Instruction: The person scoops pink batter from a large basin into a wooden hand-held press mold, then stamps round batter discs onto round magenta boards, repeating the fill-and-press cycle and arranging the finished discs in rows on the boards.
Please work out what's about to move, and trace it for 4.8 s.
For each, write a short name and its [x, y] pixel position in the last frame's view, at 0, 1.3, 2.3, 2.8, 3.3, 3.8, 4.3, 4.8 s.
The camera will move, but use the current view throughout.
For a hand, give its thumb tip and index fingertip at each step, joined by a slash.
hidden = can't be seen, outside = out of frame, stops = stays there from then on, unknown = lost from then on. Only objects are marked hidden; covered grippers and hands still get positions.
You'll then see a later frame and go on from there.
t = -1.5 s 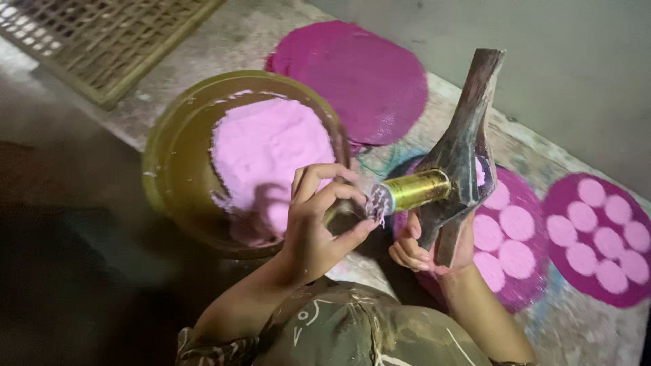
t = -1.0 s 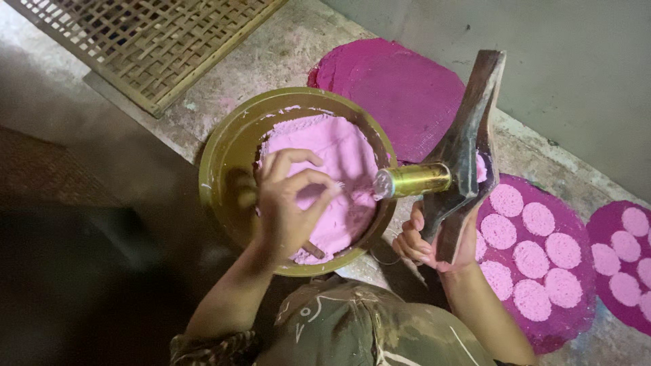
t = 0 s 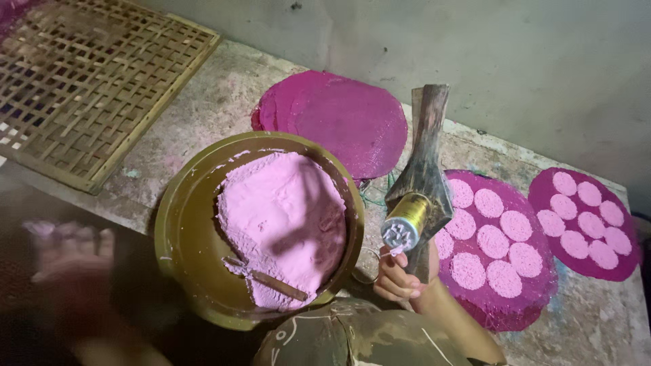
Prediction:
wooden dough press with brass barrel: [420, 203] [349, 158] [349, 158] [349, 158] [349, 158] [349, 158] [349, 158] [356, 152]
magenta mesh mat with ten pink discs: [488, 240] [488, 240] [478, 254] [487, 251] [600, 307] [620, 316] [602, 298] [602, 298]
left hand: [77, 236]/[94, 228] [363, 303]/[374, 290] [419, 222]/[427, 212] [436, 220]/[450, 207] [547, 249]/[571, 241] [561, 251]/[579, 239] [352, 273]/[349, 253] [357, 272]/[344, 256]
right hand: [418, 223]/[408, 265] [399, 196]/[408, 178] [544, 281]/[548, 283] [550, 274]/[553, 274] outside outside [480, 232]/[482, 226] [341, 185]/[372, 155]

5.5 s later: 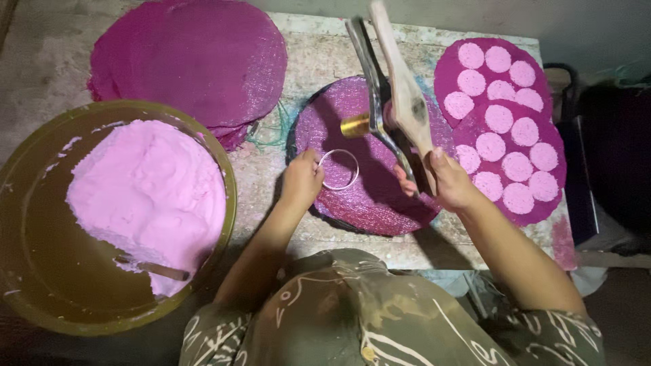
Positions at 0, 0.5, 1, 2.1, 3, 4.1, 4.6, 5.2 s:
wooden dough press with brass barrel: [392, 115] [361, 164] [339, 156] [341, 143] [369, 122] [415, 138] [419, 143] [397, 151]
thin white ring mold: [339, 170] [339, 171] [339, 171] [339, 171] [339, 171] [340, 168] [337, 171] [338, 145]
left hand: [319, 167]/[316, 162] [261, 110]/[297, 114] [249, 127]/[274, 135] [259, 110]/[281, 117] [314, 176]/[309, 151] [329, 183]/[323, 156] [346, 190]/[318, 141] [390, 168]/[394, 131]
right hand: [437, 147]/[395, 151] [399, 153]/[399, 190] [363, 151]/[385, 174] [366, 140]/[378, 153] [398, 134]/[395, 154] [440, 160]/[419, 177] [444, 165]/[422, 181] [423, 188]/[427, 176]

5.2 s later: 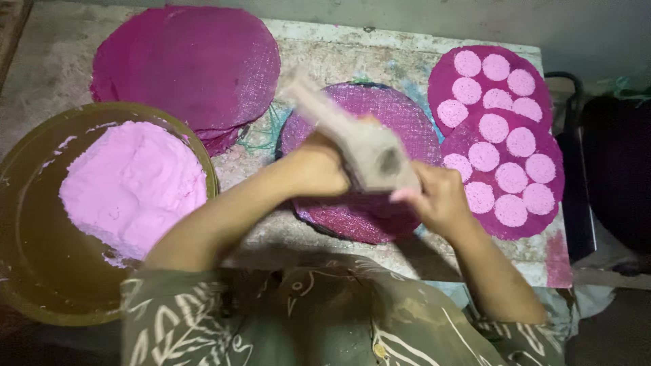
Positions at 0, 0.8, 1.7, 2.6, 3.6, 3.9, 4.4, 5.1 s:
wooden dough press with brass barrel: [374, 160] [202, 288] [15, 230] [22, 215] [99, 194] [86, 205] [83, 201] [26, 201]
thin white ring mold: [327, 152] [330, 117] stops
dough spatula with brown handle: hidden hidden [124, 234] [118, 200] [77, 178] [95, 190] [91, 191] [62, 165]
left hand: [367, 176]/[371, 139] [51, 317]/[86, 294] [52, 230]/[34, 224] [56, 214]/[15, 204] [116, 195]/[114, 187] [104, 198]/[101, 195] [96, 197]/[75, 179] [65, 193]/[56, 189]
right hand: [398, 199]/[407, 186] [312, 294]/[329, 254] [156, 228]/[161, 225] [144, 186]/[135, 190] [106, 180]/[76, 171] [145, 182]/[106, 170] [123, 188]/[89, 171] [78, 174]/[46, 160]

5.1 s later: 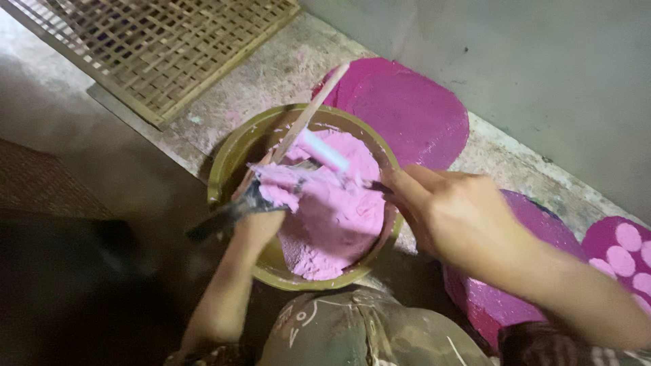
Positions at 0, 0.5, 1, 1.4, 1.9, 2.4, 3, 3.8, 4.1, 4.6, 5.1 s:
wooden dough press with brass barrel: [273, 178] [273, 162] [221, 127] [402, 235] [494, 354] [527, 329] outside outside [515, 327] [546, 306] [505, 279]
thin white ring mold: [498, 232] [498, 232] [498, 232] [498, 232] [498, 232] [498, 232] [498, 232] [477, 285] [487, 285] stops
dough spatula with brown handle: [351, 182] [337, 196] [296, 230] [280, 275] stops
dark turntable stacked with magenta mats: [519, 269] [519, 269] [519, 269] [519, 269] [519, 269] [519, 269] [497, 281] [542, 279] stops
left hand: [298, 187]/[297, 181] [292, 177]/[285, 154] [249, 157]/[243, 150] [373, 272]/[385, 255] [465, 358]/[473, 338] [504, 274]/[511, 243] [437, 279]/[419, 247] [469, 306]/[478, 298] [504, 260]/[519, 242] [492, 231]/[504, 221] [453, 201]/[459, 207]
right hand: [393, 209]/[380, 187] [358, 211]/[343, 187] [335, 249]/[315, 228] [493, 216]/[485, 145] outside outside outside/[587, 365] outside outside [592, 341]/[551, 349] [539, 308]/[523, 333]

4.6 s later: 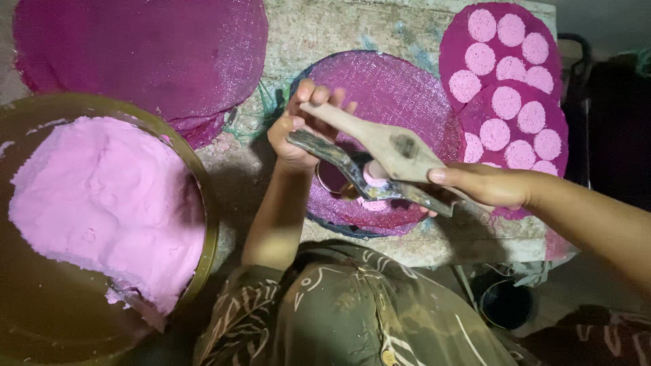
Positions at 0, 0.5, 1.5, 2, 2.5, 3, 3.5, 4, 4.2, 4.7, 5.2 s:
wooden dough press with brass barrel: [387, 168] [345, 160] [361, 152] [350, 144] [414, 137] [444, 142] [355, 138] [313, 122] [328, 120] [309, 111] [318, 105]
thin white ring mold: [335, 175] [335, 175] [335, 175] [335, 175] [338, 170] [316, 131] stops
left hand: [297, 124]/[302, 103] [255, 103]/[262, 109] [277, 99]/[287, 103] [262, 83]/[276, 86] [338, 196]/[329, 139] [323, 160]/[296, 99] [273, 87]/[293, 83] [207, 78]/[235, 93] [234, 80]/[255, 95] [210, 62]/[233, 79] [226, 55]/[247, 71]
right hand: [435, 175]/[419, 190] [379, 175]/[388, 195] [385, 164]/[395, 185] [375, 160]/[376, 151] [449, 184]/[413, 156] [470, 190]/[430, 163] [393, 161]/[389, 177] [334, 130]/[347, 137] [350, 130]/[371, 141] [332, 125]/[344, 128] [342, 113]/[358, 122]

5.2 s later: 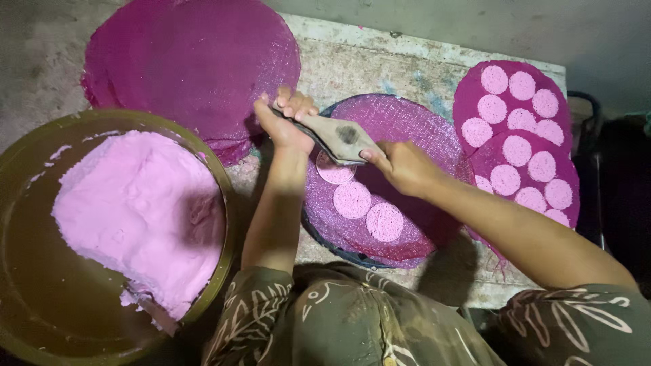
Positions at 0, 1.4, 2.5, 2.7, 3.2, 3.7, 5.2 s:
wooden dough press with brass barrel: [343, 140] [460, 183] [117, 301] [57, 249] [5, 285] [2, 290] [98, 257]
dough spatula with brown handle: [153, 309] [153, 309] [153, 309] [153, 309] [105, 273] [169, 249] [70, 286]
left hand: [267, 92]/[283, 107] [397, 193]/[421, 115] [134, 338]/[144, 312] [90, 289]/[85, 271] [39, 276]/[10, 274] [29, 275]/[4, 274] [111, 250]/[87, 217]
right hand: [365, 150]/[378, 159] [463, 230]/[455, 218] [177, 188]/[157, 200] [71, 187]/[4, 174] [130, 257]/[121, 263] [203, 236]/[189, 239] [149, 259]/[117, 247]

